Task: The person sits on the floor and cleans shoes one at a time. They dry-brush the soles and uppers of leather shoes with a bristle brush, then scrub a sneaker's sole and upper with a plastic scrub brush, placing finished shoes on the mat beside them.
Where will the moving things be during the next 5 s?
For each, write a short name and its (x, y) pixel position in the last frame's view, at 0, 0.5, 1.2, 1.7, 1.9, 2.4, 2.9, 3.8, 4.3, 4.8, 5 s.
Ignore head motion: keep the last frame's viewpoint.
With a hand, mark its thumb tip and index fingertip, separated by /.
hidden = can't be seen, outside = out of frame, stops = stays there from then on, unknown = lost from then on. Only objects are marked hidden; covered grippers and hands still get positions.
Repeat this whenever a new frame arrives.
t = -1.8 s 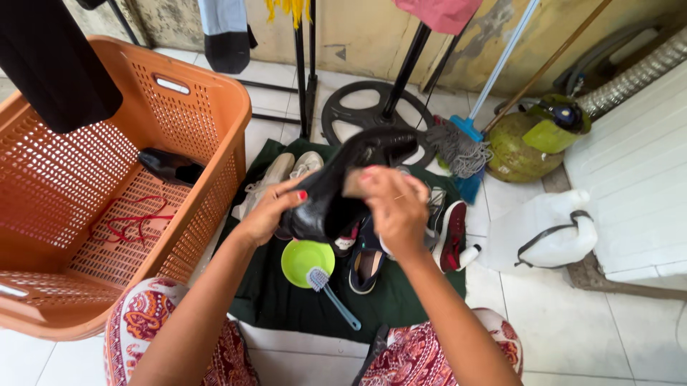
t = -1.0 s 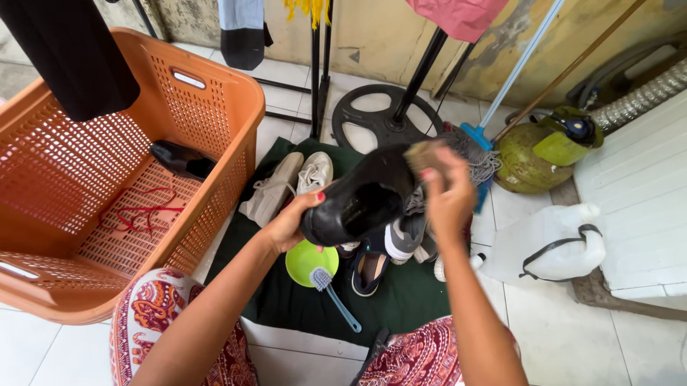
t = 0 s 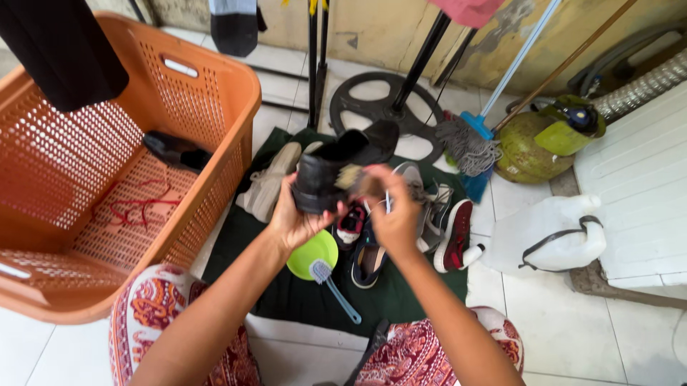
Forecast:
black leather shoe: (339, 161) (325, 164) (315, 154) (315, 139) (349, 158) (365, 175) (360, 192) (330, 187) (335, 191) (338, 176) (334, 176)
wooden bristle brush: (357, 182) (333, 193) (327, 204) (350, 180) (365, 180) (408, 170) (414, 160) (422, 155) (424, 162) (410, 159) (369, 174)
left hand: (298, 170)/(342, 179) (290, 165)/(330, 176) (294, 169)/(302, 167) (310, 173)/(301, 146) (313, 175)/(323, 159) (324, 183)/(339, 175) (322, 192)/(333, 184) (288, 180)/(305, 173) (298, 185)/(314, 178) (289, 163)/(310, 167) (287, 162)/(310, 172)
right hand: (372, 195)/(384, 173) (359, 199)/(360, 174) (340, 209)/(348, 182) (360, 196)/(365, 164) (370, 199)/(374, 160) (406, 176)/(427, 146) (404, 171)/(412, 148) (417, 159)/(428, 143) (412, 162)/(424, 146) (404, 170)/(418, 153) (381, 190)/(390, 170)

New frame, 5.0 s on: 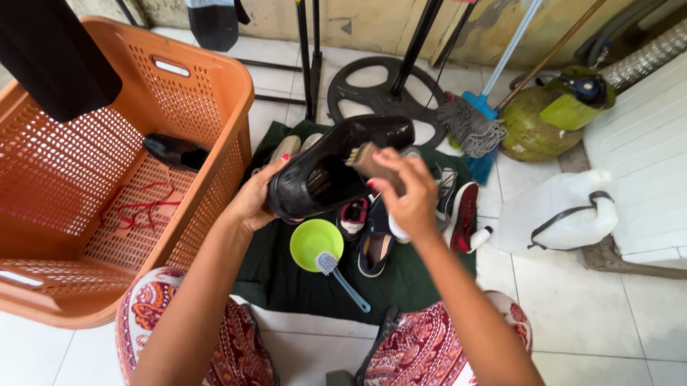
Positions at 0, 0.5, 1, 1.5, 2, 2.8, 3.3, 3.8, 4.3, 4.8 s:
black leather shoe: (333, 167) (330, 166) (331, 152) (321, 168) (314, 156) (145, 166) (171, 183) (162, 187) stops
wooden bristle brush: (369, 162) (384, 156) (381, 144) (341, 155) (345, 150) (286, 163) (272, 173) (326, 197) (349, 240) (346, 254)
left hand: (285, 156)/(309, 164) (283, 156)/(321, 172) (289, 161)/(334, 165) (290, 169)/(329, 175) (292, 154)/(317, 158) (125, 175)/(136, 175) (177, 189)/(171, 205) (220, 127)/(200, 102) (330, 252)/(320, 230) (322, 247)/(313, 228)
right hand: (382, 178)/(390, 157) (389, 172)/(397, 153) (391, 166)/(401, 142) (356, 176)/(362, 149) (377, 156)/(383, 130) (361, 188)/(359, 160) (344, 206)/(339, 180) (364, 195)/(353, 200) (352, 249)/(363, 237) (353, 265)/(364, 260)

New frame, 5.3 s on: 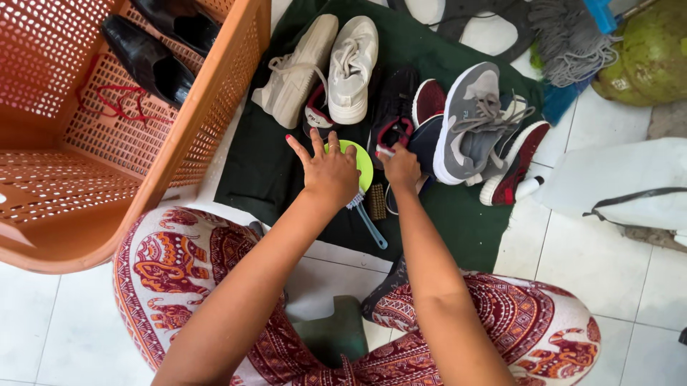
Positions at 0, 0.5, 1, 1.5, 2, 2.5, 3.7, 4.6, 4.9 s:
blue plastic scrub brush: (365, 218) (365, 218) (365, 218) (358, 195) (362, 187) (414, 113) (447, 48) (442, 132) (437, 111)
black sneaker with pink lining: (394, 113) (408, 107) (344, 81) (366, 77) (347, 59) (361, 37) (356, 39) (370, 31) (359, 32)
left hand: (356, 172)/(345, 149) (384, 150)/(357, 122) (352, 86)/(354, 98) (367, 108)/(336, 79) (329, 78)/(338, 61) (278, 57)/(359, 51) (370, 96)/(339, 71) (368, 87)/(366, 66) (359, 84)/(352, 66)
right hand: (376, 149)/(391, 143) (419, 111)/(416, 117) (403, 137)/(394, 130) (363, 205)/(371, 200) (360, 193)/(367, 192) (379, 104)/(377, 90) (444, 104)/(439, 77) (400, 145)/(402, 121) (412, 124)/(405, 116)

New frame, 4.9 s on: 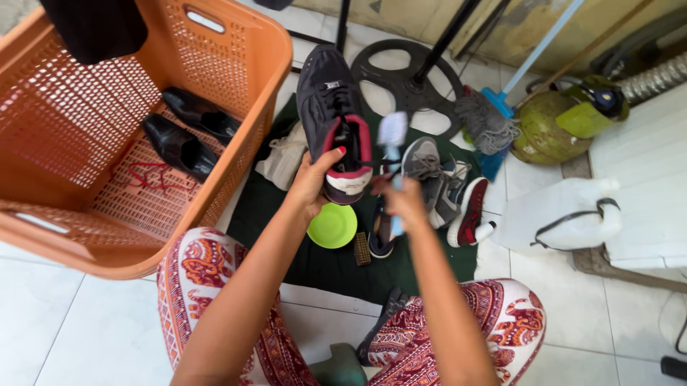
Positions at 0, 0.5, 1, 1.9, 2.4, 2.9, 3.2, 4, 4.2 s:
blue plastic scrub brush: (393, 163) (418, 109) (366, 136) (404, 122) (454, 125) (414, 134) (410, 138) (401, 158) (399, 145)
black sneaker with pink lining: (335, 120) (346, 123) (347, 123) (346, 122) (351, 130) (368, 146) (367, 173) (336, 122) (343, 135)
left hand: (339, 150)/(332, 143) (350, 150)/(325, 142) (350, 148)/(329, 144) (347, 150)/(329, 141) (346, 156)/(333, 151) (353, 167)/(346, 164) (376, 192)/(346, 157) (288, 129)/(290, 142) (296, 133)/(308, 135)
right hand: (379, 180)/(374, 175) (401, 126)/(386, 136) (373, 173)/(384, 173) (385, 146)/(385, 148) (415, 155)/(409, 157) (383, 168)/(397, 153) (388, 164)/(393, 159) (396, 179)/(391, 177) (401, 167)/(400, 166)

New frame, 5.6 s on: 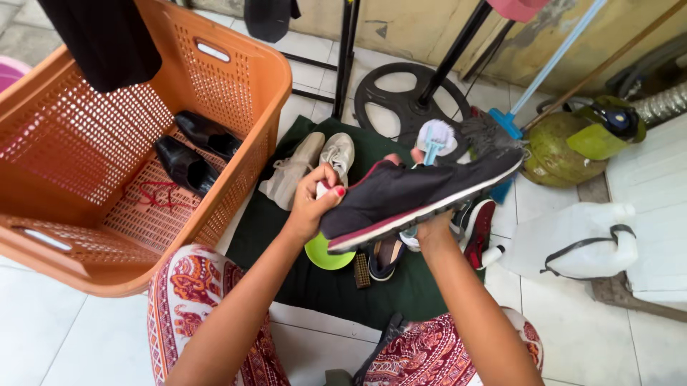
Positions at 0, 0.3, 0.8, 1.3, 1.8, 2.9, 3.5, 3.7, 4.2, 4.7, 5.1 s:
blue plastic scrub brush: (432, 153) (500, 167) (497, 156) (393, 168) (426, 146) (395, 179) (349, 207) (385, 156) (350, 181) (376, 181) (391, 174)
black sneaker with pink lining: (421, 196) (422, 191) (421, 184) (354, 149) (370, 179) (357, 146) (338, 134) (351, 138) (341, 137) (329, 126) (348, 131)
left hand: (339, 190)/(330, 188) (352, 193)/(345, 175) (384, 255)/(362, 185) (329, 195)/(315, 155) (339, 210)/(331, 168) (343, 186)/(327, 155) (312, 169)/(307, 148) (330, 175)/(317, 153) (325, 171)/(315, 150) (312, 171)/(306, 151) (317, 180)/(303, 150)
right hand: (448, 163)/(421, 151) (482, 174)/(457, 155) (488, 160)/(462, 151) (416, 188)/(417, 173) (435, 170)/(432, 173) (407, 200)/(406, 199) (370, 224)/(374, 218) (388, 182)/(396, 182) (368, 196)/(373, 195) (388, 201)/(393, 198) (406, 198)/(409, 193)

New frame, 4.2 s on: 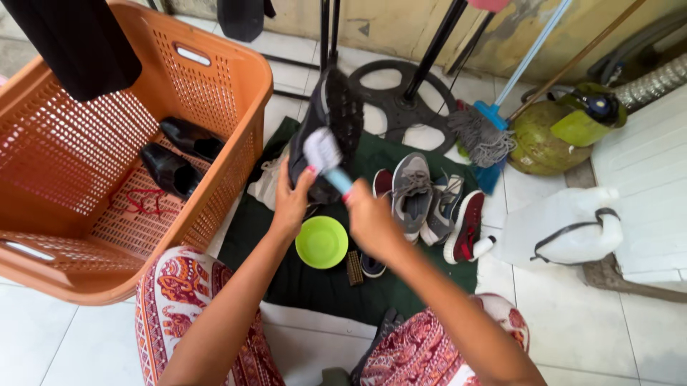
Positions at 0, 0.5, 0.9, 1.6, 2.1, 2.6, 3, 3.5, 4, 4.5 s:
blue plastic scrub brush: (337, 177) (363, 176) (378, 168) (415, 151) (428, 155) (410, 156) (429, 146) (432, 148) (396, 168) (363, 192)
black sneaker with pink lining: (326, 134) (314, 124) (333, 128) (351, 164) (359, 183) (354, 181) (361, 173) (365, 181) (346, 185) (331, 146)
left hand: (313, 169)/(302, 149) (299, 169)/(293, 150) (304, 178)/(289, 149) (317, 205)/(311, 171) (318, 217)/(316, 182) (322, 213)/(317, 182) (323, 204)/(319, 178) (335, 211)/(327, 181) (323, 208)/(317, 181) (307, 190)/(294, 164)
right hand: (356, 191)/(361, 191) (376, 195)/(381, 192) (394, 191)/(397, 187) (421, 169)/(420, 173) (430, 175)/(431, 180) (413, 177)/(413, 178) (431, 163)/(434, 166) (433, 167)/(433, 169) (405, 185)/(406, 185) (380, 207)/(382, 207)

